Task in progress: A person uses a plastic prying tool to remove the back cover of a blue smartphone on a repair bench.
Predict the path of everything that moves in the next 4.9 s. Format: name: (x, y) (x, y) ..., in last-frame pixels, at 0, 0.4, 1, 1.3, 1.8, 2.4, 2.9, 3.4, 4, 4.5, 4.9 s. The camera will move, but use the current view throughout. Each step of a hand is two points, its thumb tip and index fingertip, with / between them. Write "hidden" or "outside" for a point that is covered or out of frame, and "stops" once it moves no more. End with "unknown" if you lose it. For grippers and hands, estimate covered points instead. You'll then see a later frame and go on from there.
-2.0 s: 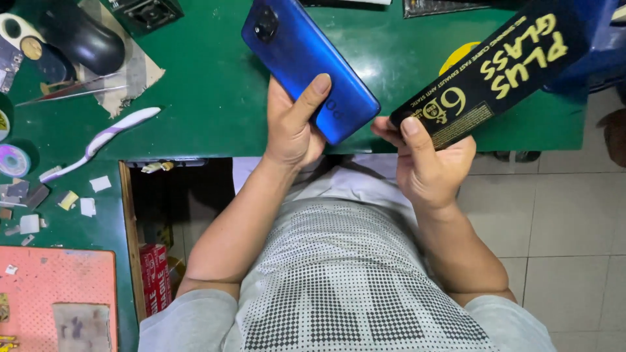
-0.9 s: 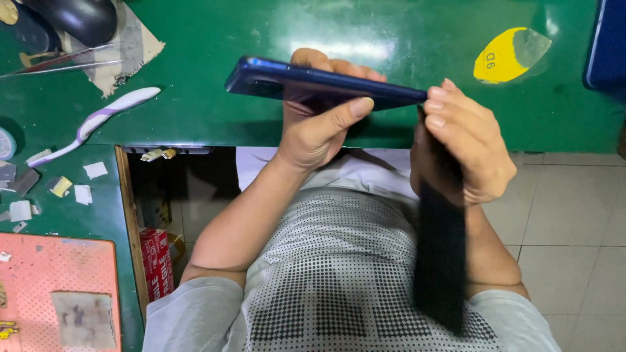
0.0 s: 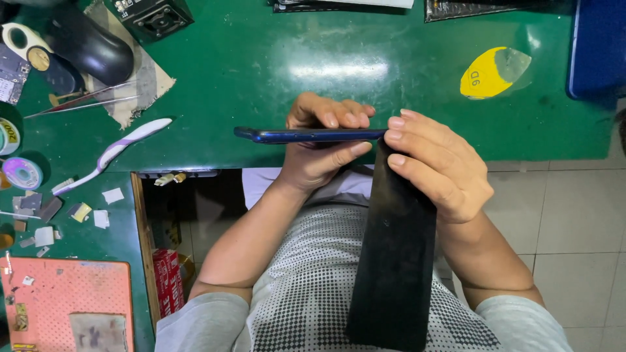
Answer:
blue smartphone: (315, 136) (322, 151) (316, 153) (317, 152) (322, 159) (325, 120) (333, 82) (340, 85) (335, 90) (340, 91) (329, 91)
black Plus Glass plastic card: (395, 244) (394, 240) (396, 241) (400, 239) (403, 237) (491, 195) (536, 120) (505, 134) (477, 175) (472, 180) (531, 122)
left hand: (364, 147)/(332, 127) (373, 153)/(340, 138) (359, 164)/(338, 143) (361, 161)/(338, 141) (346, 160)/(347, 145) (369, 134)/(339, 109) (359, 109)/(335, 76) (358, 111)/(335, 79) (352, 113)/(329, 79) (359, 120)/(336, 87) (351, 114)/(329, 79)
right hand: (398, 165)/(398, 156) (403, 165)/(402, 156) (397, 166)/(400, 163) (397, 166)/(400, 160) (399, 166)/(401, 161) (408, 136)/(419, 119) (446, 122)/(460, 106) (417, 107)/(458, 89) (395, 125)/(438, 112) (402, 126)/(432, 119) (429, 123)/(438, 122)

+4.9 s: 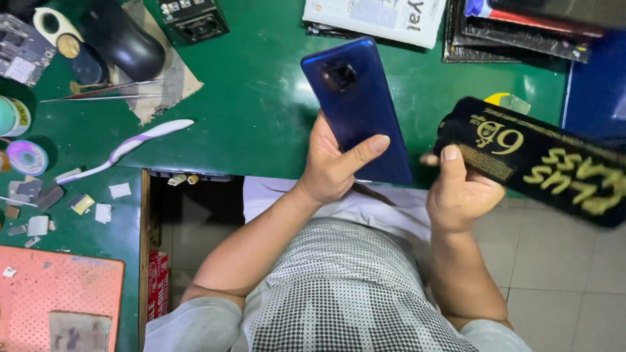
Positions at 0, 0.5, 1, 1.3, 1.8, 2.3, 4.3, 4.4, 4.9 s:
blue smartphone: (359, 112) (351, 134) (344, 130) (342, 102) (328, 109) (261, 206) (215, 125) (215, 123) (225, 119)
black Plus Glass plastic card: (536, 161) (444, 129) (409, 127) stops
white box of tools: hidden hidden hidden hidden outside (345, 16) (358, 129) stops
left hand: (377, 136)/(361, 102) (380, 175)/(351, 100) (363, 160)/(345, 100) (341, 104)/(335, 79) (325, 105)/(318, 73) (274, 227)/(261, 181) (224, 139)/(206, 113) (224, 138)/(206, 106) (231, 133)/(208, 99)
right hand: (441, 152)/(449, 152) (473, 164)/(485, 164) (471, 139)/(486, 116) (353, 66)/(362, 31) outside (364, 98)/(378, 85) (317, 22)/(334, 34) (352, 106)/(383, 122) (376, 134)/(367, 128)

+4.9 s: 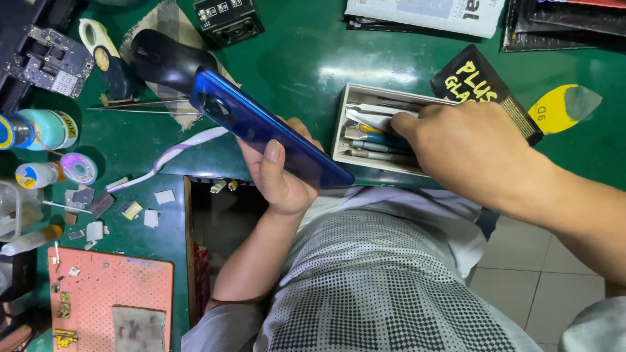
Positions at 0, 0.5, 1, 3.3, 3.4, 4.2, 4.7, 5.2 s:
blue smartphone: (270, 132) (272, 135) (273, 136) (279, 143) (291, 139) (400, 193) (393, 201) (406, 197)
thin flat metal pry blade: hidden hidden hidden hidden (456, 78) (575, 235) (539, 266) (577, 249)
left hand: (278, 146)/(252, 111) (279, 149)/(249, 107) (279, 149)/(251, 109) (286, 159)/(260, 119) (302, 158)/(276, 123) (434, 214)/(390, 177) (437, 219)/(412, 201) (442, 229)/(385, 170)
right hand: (426, 140)/(415, 132) (416, 132)/(430, 137) (461, 198)/(454, 175) unknown

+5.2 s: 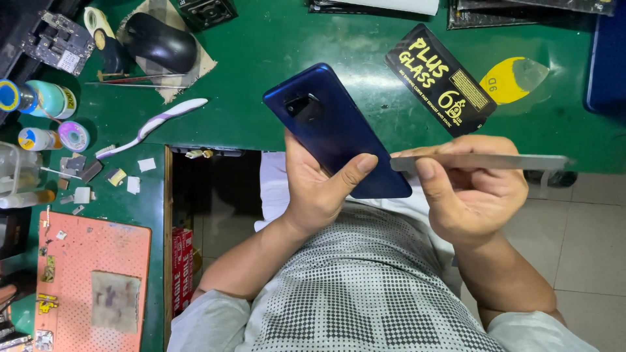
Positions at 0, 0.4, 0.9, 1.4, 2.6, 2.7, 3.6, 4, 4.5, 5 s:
blue smartphone: (336, 132) (312, 169) (312, 190) (311, 167) (304, 124) (304, 118) (325, 114) (325, 116) (320, 124) (315, 132)
thin flat metal pry blade: (479, 162) (444, 235) (442, 249) (444, 219) (410, 145) (417, 137) (472, 154) (454, 159) (446, 166) (422, 195)
left hand: (368, 159)/(319, 110) (363, 183)/(310, 161) (370, 191)/(336, 179) (365, 175)/(316, 154) (326, 134)/(292, 102) (327, 135)/(293, 102) (350, 139)/(310, 101) (348, 135)/(312, 94) (352, 144)/(311, 109) (353, 148)/(317, 128)
right hand: (419, 160)/(439, 154) (393, 198)/(412, 190) (395, 211)/(410, 195) (389, 179)/(402, 174) (400, 126)/(402, 123) (408, 125)/(413, 122) (421, 142)/(421, 130) (394, 146)/(399, 141) (391, 150)/(394, 145) (383, 160)/(383, 153)

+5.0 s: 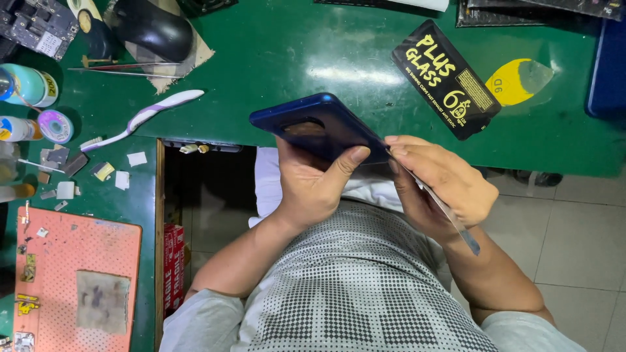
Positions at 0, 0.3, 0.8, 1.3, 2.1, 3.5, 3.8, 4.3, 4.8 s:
blue smartphone: (323, 131) (334, 130) (326, 136) (328, 140) (331, 121) (310, 175) (316, 168) (324, 151) (329, 136)
thin flat metal pry blade: (435, 200) (457, 185) (445, 209) (451, 199) (491, 209) (442, 254) (452, 239) (460, 219) (496, 181)
left hand: (362, 148)/(325, 126) (366, 151)/(324, 114) (361, 157)/(319, 122) (363, 158)/(322, 123) (358, 138)/(329, 105) (384, 180)/(328, 159) (389, 180)/(328, 158) (387, 177)/(350, 160) (381, 173)/(360, 145)
right hand: (394, 162)/(396, 156) (398, 153)/(402, 151) (395, 168)/(401, 165) (391, 163)/(397, 159) (424, 182)/(445, 173) (396, 210)/(395, 199) (395, 192)/(402, 185) (397, 174)/(405, 176) (428, 181)/(434, 162)

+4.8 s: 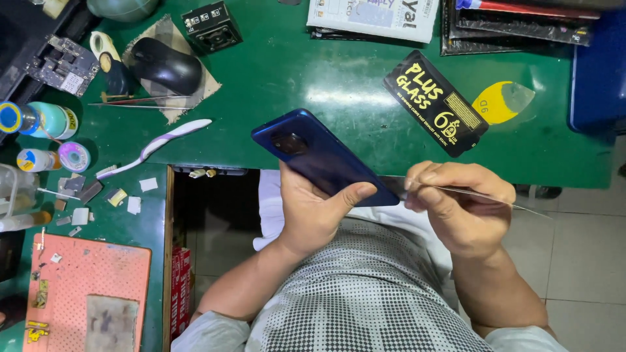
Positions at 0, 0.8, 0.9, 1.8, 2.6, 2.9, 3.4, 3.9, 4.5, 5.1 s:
blue smartphone: (326, 159) (321, 174) (320, 178) (331, 163) (365, 186) (371, 189) (390, 200) (370, 191) (347, 192) (341, 187)
thin flat metal pry blade: (479, 196) (443, 241) (444, 245) (449, 215) (500, 205) (497, 210) (479, 231) (443, 245) (461, 221) (448, 217)
left hand: (375, 191)/(355, 167) (383, 196)/(343, 171) (382, 198)/(328, 172) (375, 187)/(337, 155) (373, 202)/(363, 159) (377, 214)/(369, 164) (374, 213)/(358, 174) (347, 197)/(339, 165) (357, 193)/(325, 168) (356, 185)/(323, 165)
right hand: (419, 198)/(422, 180) (381, 204)/(394, 205) (381, 204)/(391, 205) (384, 191)/(400, 191) (430, 191)/(445, 181) (436, 191)/(451, 182) (408, 222)/(419, 212) (388, 218)/(401, 216) (400, 204)/(412, 200) (393, 194)/(396, 190)

